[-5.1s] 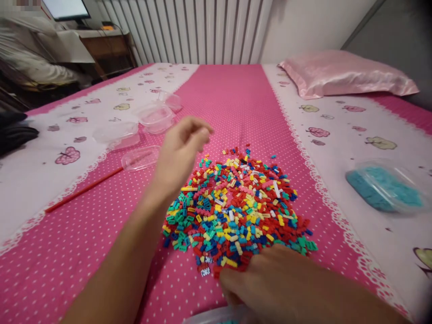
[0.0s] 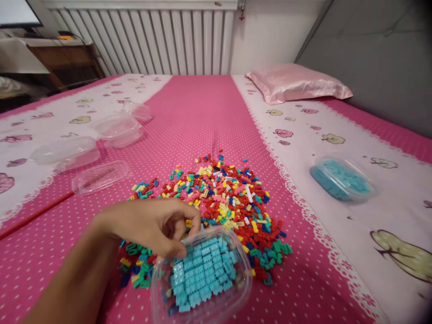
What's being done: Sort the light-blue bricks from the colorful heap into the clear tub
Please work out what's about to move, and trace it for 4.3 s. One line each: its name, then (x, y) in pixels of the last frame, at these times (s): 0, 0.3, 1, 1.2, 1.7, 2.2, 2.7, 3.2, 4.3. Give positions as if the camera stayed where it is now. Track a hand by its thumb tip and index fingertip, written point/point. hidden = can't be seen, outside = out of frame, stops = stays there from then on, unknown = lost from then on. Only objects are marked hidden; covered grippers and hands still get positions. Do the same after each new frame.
clear tub of light-blue bricks: (203, 275) (201, 275) (203, 277) (203, 278) (203, 276) (202, 274) (202, 274) (203, 274) (201, 288)

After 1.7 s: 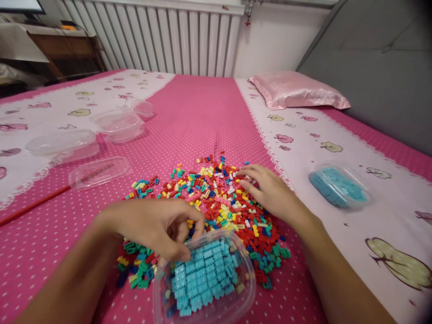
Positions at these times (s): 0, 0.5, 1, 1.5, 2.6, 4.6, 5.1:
clear tub of light-blue bricks: (205, 278) (202, 276) (201, 276) (203, 276) (214, 287) (205, 276) (205, 275)
left hand: (193, 267)/(190, 250) (193, 263)/(189, 249) (192, 263)/(189, 248) (194, 262)/(191, 249) (191, 276)/(189, 254) (177, 276)/(189, 249) (178, 283)/(190, 249)
right hand: (240, 183)/(235, 178) (265, 174)/(254, 170) (244, 183)/(237, 187) (238, 182)/(236, 184) (240, 259)/(242, 278) unknown

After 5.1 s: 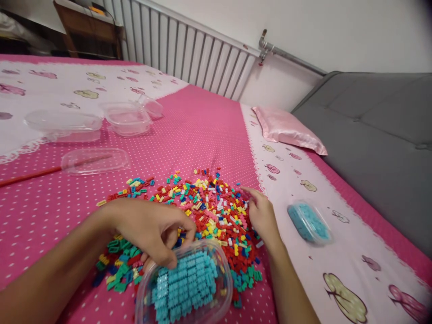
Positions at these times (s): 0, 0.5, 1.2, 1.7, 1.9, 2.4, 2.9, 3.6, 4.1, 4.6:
clear tub of light-blue bricks: (185, 285) (190, 290) (203, 311) outside outside outside outside stops
left hand: (164, 288)/(179, 256) (172, 300)/(184, 264) outside/(201, 294) outside/(204, 319) outside outside (171, 200)/(170, 198) (143, 190)/(152, 183) (144, 183)/(152, 182) (141, 196)/(154, 183)
right hand: (252, 197)/(241, 187) (228, 200)/(227, 188) (215, 207)/(212, 193) (222, 204)/(216, 198) (222, 204)/(215, 198) (222, 206)/(216, 199) (230, 198)/(225, 192) (223, 205)/(218, 203) (222, 205)/(217, 202) (228, 200)/(222, 200)

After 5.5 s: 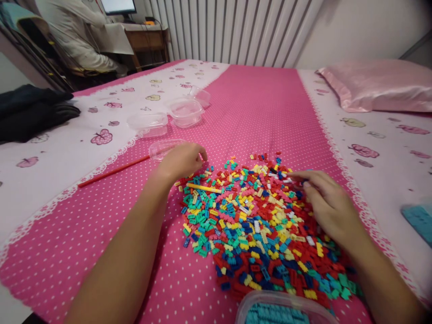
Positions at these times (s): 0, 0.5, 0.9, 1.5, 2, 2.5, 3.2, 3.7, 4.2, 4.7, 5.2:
small bunch of light-blue bricks: hidden hidden hidden (225, 157) (257, 185) (278, 194) (287, 188) (293, 185) (286, 188) (310, 182) (313, 191)
left hand: (200, 165)/(206, 164) (207, 163)/(206, 163) (211, 168)/(213, 168) (226, 161)/(225, 157) (261, 189)/(260, 185) (283, 199)/(285, 193) (296, 184)/(292, 187) (256, 228)/(261, 207) (251, 222)/(252, 224) (246, 219)/(244, 225) (249, 222)/(246, 227)
right hand: (304, 183)/(289, 177) (301, 183)/(287, 177) (297, 184)/(285, 178) (311, 185)/(272, 180) (340, 176)/(278, 166) (303, 182)/(279, 176) (282, 189)/(283, 185) (289, 185)/(295, 184) (281, 190)/(286, 188) (306, 177)/(307, 182) (312, 186)/(317, 188)

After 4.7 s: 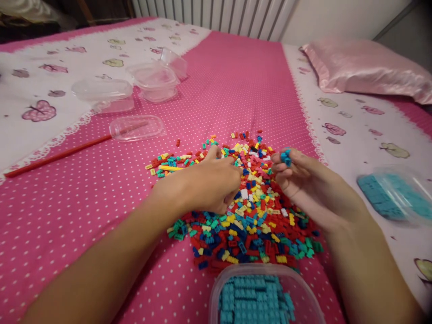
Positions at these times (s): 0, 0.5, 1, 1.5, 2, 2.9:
small bunch of light-blue bricks: (286, 157) (288, 167) (283, 191) (285, 191) hidden hidden
left hand: (224, 200)/(221, 207) (226, 203)/(224, 209) (257, 191)/(251, 191) (247, 182)/(239, 168) (224, 138)/(221, 117) (214, 120)/(220, 114)
right hand: (282, 153)/(283, 158) (287, 163)/(292, 164) (248, 192)/(254, 198) (253, 198)/(258, 201) (272, 274)/(286, 307) (243, 272)/(252, 306)

